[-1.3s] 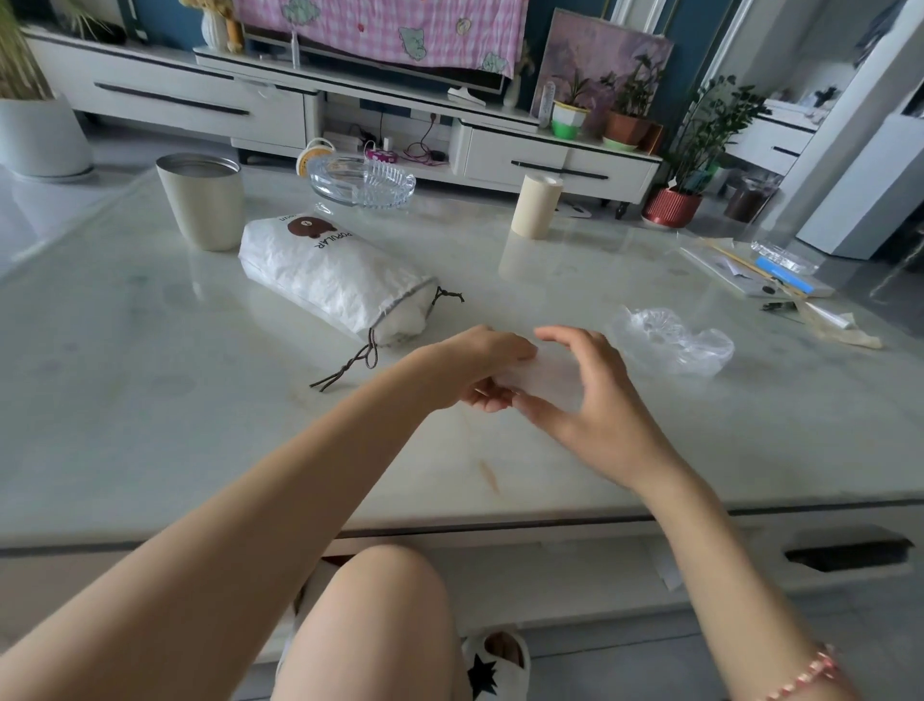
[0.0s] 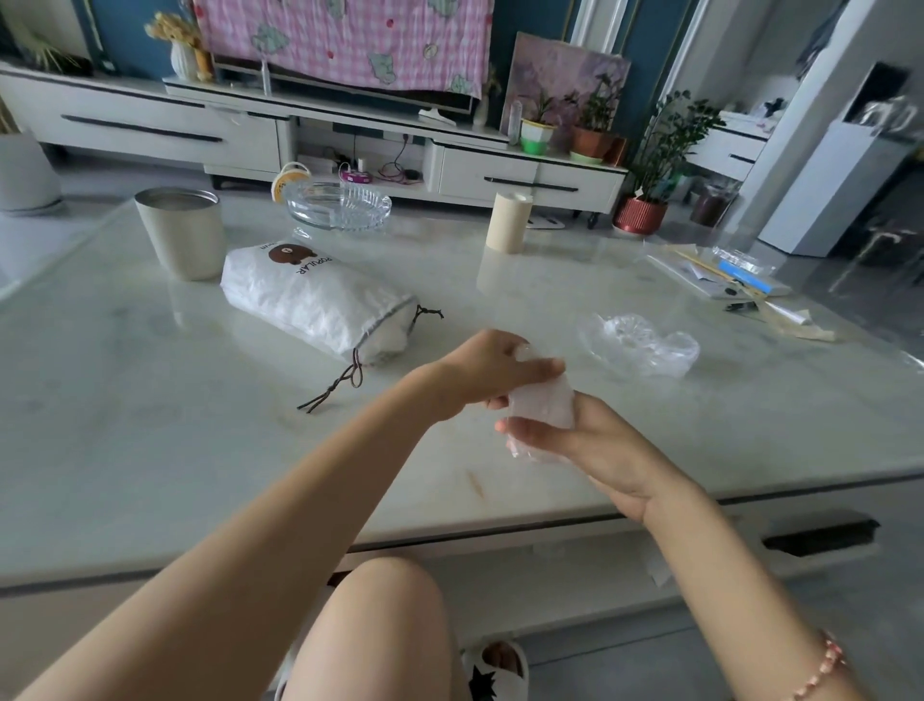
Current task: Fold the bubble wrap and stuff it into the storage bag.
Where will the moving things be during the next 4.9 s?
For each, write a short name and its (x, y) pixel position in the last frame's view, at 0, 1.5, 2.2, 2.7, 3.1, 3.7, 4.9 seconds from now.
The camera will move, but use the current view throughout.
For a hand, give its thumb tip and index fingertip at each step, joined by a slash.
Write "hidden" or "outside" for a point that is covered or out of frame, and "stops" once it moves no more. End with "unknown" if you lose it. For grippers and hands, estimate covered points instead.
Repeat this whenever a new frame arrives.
white drawstring storage bag: (318, 299) (318, 299) (364, 293) (386, 301) (390, 293) (395, 303) (395, 303)
clear bubble wrap sheet: (540, 409) (459, 349) (423, 332) (448, 347) hidden hidden hidden
clear bubble wrap sheet: (640, 345) (640, 345) (640, 345) (640, 345) (640, 345) (617, 363) (572, 375)
left hand: (568, 364)/(534, 380) (415, 298)/(405, 234) (407, 298)/(421, 286) (427, 356)/(454, 321) (383, 349)/(397, 319) (528, 394)/(548, 372) (507, 337)/(503, 344)
right hand: (501, 424)/(494, 402) (461, 354)/(469, 344) (436, 325)/(432, 322) (445, 333)/(447, 322) (587, 374)/(589, 344) (584, 420)/(578, 415) (633, 371)/(634, 396)

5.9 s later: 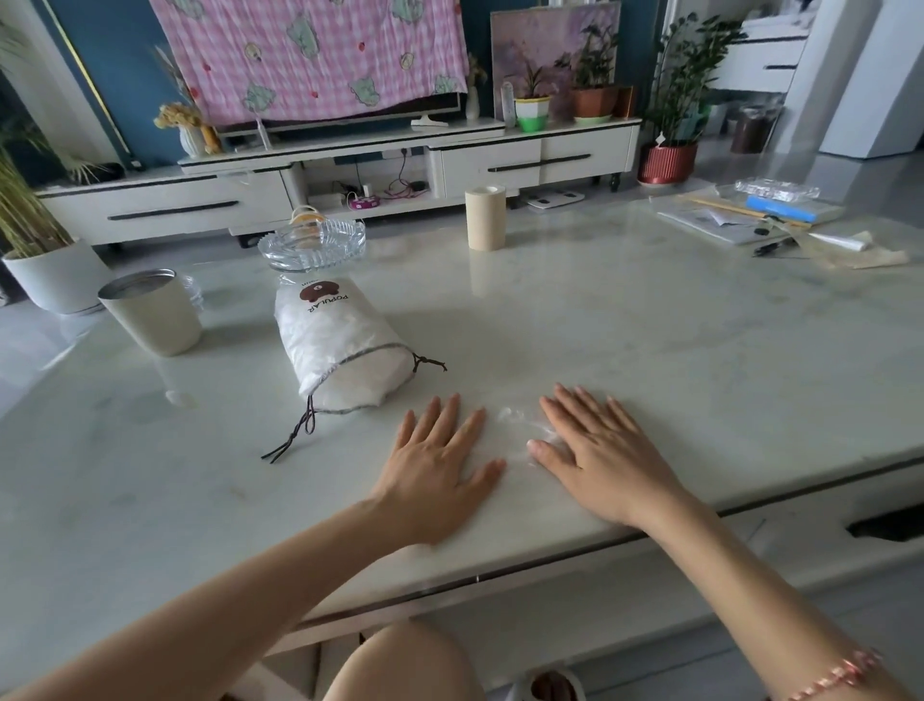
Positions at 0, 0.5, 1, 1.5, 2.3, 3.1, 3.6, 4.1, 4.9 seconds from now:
clear bubble wrap sheet: (517, 441) (516, 445) (514, 451) (504, 438) (515, 414) (509, 450) (512, 438) (499, 416) (464, 408)
left hand: (496, 451)/(479, 393) (490, 467)/(483, 439) (487, 464)/(484, 455) (481, 443)/(467, 449) (471, 406)/(442, 426) (490, 398)/(476, 389) (502, 369)/(506, 394) (465, 373)/(470, 379) (457, 384)/(464, 387)
right hand: (527, 433)/(539, 383) (594, 421)/(579, 411) (536, 489)/(535, 466) (520, 490)/(531, 449) (573, 416)/(587, 405) (452, 414)/(469, 375) (487, 387)/(489, 395) (498, 371)/(482, 361) (465, 422)/(451, 373)

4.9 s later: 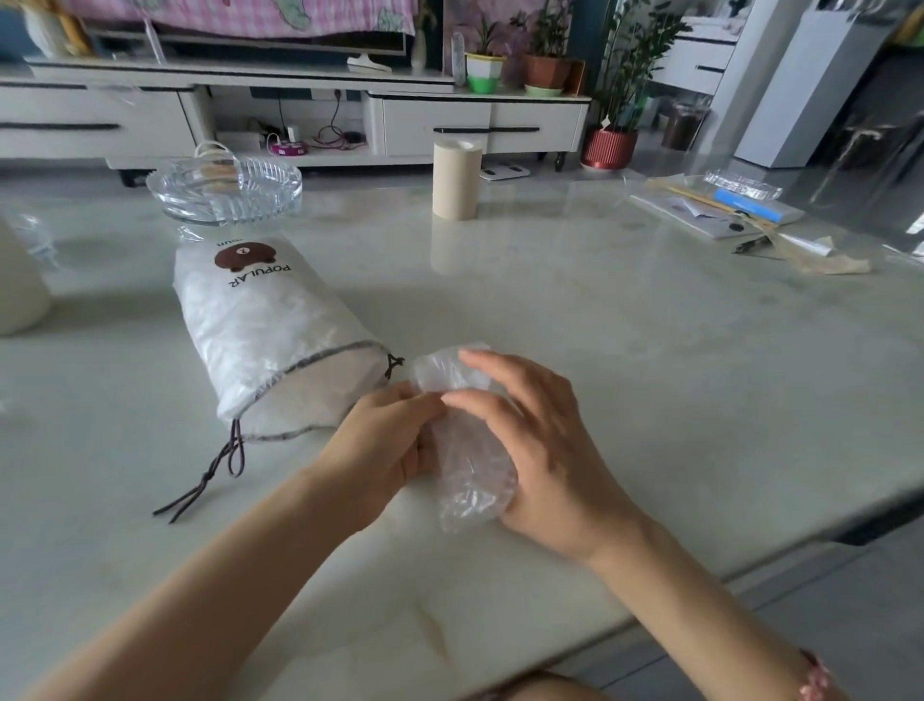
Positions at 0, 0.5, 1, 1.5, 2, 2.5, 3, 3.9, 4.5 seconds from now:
clear bubble wrap sheet: (466, 438) (464, 424) (454, 412) (469, 400) (452, 386) (491, 409) (471, 419) (223, 514) (316, 491)
left hand: (447, 398)/(456, 402) (443, 394)/(447, 403) (442, 393)/(428, 408) (486, 373)/(481, 397) (429, 371)/(457, 369) (456, 397)/(486, 394) (447, 407)/(443, 387) (261, 445)/(260, 430) (222, 395)/(206, 360)
right hand: (464, 454)/(450, 390) (467, 440)/(446, 417) (458, 450)/(436, 441) (450, 412)/(460, 425) (473, 392)/(497, 384) (497, 414)/(505, 406) (484, 424)/(479, 442) (204, 542)/(235, 542) (339, 487)/(354, 522)

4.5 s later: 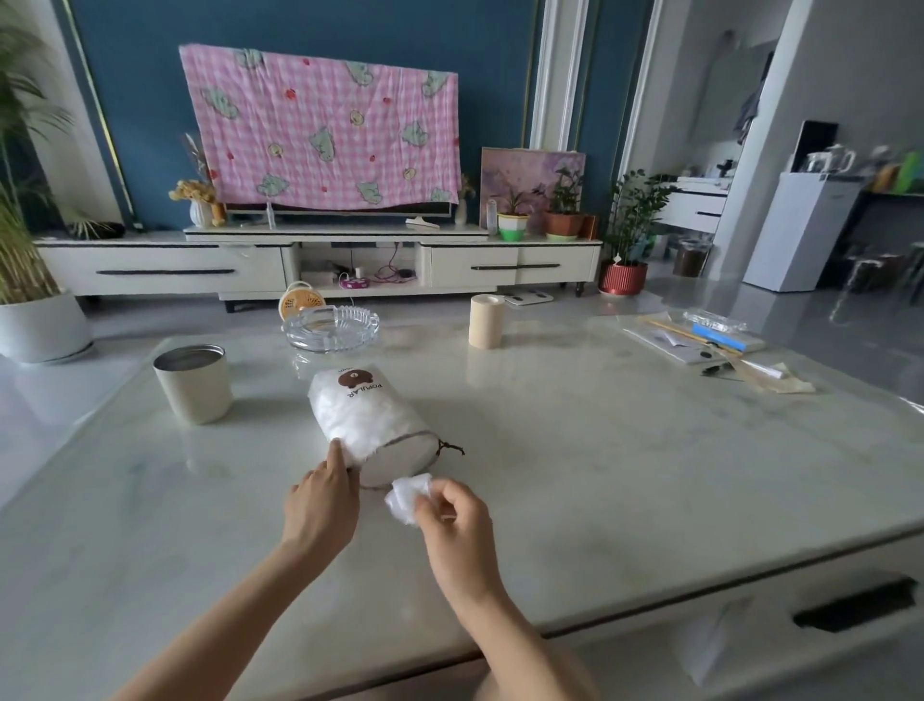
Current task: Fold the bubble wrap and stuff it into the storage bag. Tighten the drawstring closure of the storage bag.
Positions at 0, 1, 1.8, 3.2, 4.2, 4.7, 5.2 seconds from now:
white drawstring storage bag: (371, 422) (406, 481) (396, 485) (398, 497) (397, 485) (386, 488) (395, 499)
clear bubble wrap sheet: (409, 499) (373, 381) (384, 393) hidden hidden hidden hidden
left hand: (346, 458)/(335, 439) (318, 391)/(304, 416) (322, 367)/(335, 378) (312, 357)/(331, 363) (306, 373)/(320, 380) (289, 362)/(306, 359) (436, 410)/(403, 431)
right hand: (419, 500)/(427, 515) (396, 373)/(382, 371) (353, 387)/(366, 383) (360, 408)/(347, 420) (409, 331)/(394, 328) (435, 382)/(432, 389) (454, 378)/(450, 402)

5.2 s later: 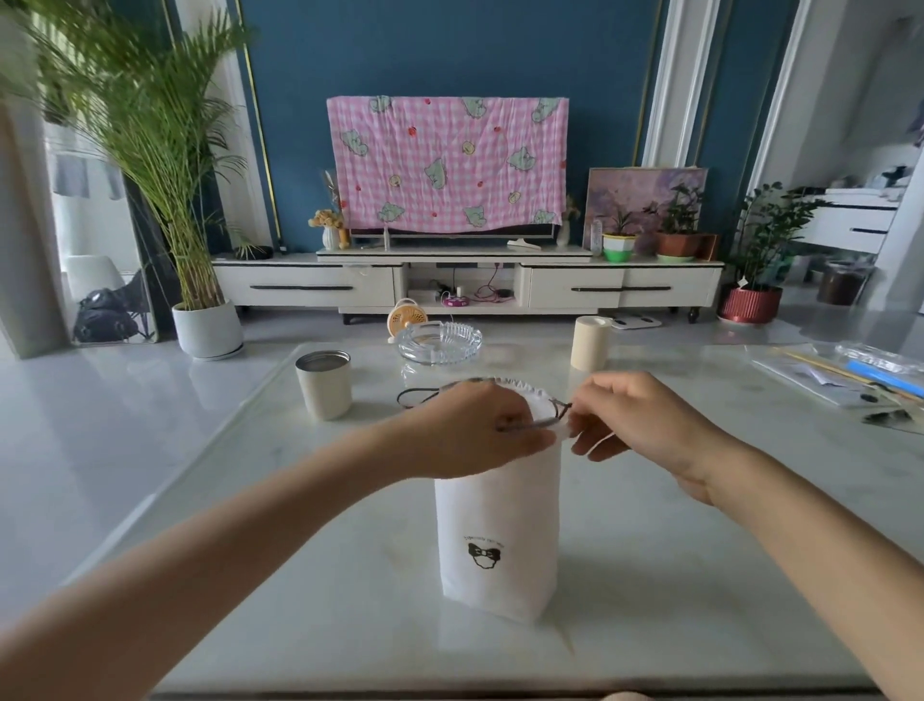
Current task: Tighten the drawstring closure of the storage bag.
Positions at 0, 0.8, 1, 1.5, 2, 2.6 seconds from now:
white drawstring storage bag: (498, 513) (506, 498) (503, 497) (461, 490) (465, 483) (456, 415)
left hand: (550, 428)/(516, 445) (441, 374)/(447, 397) (420, 383)/(426, 386) (333, 389)/(343, 384) (283, 407)/(299, 392) (275, 442)/(287, 434)
right hand: (569, 398)/(565, 422) (586, 393)/(571, 409) (592, 395)/(577, 410) (628, 404)/(630, 419) (650, 384)/(659, 399) (646, 451)/(649, 464)

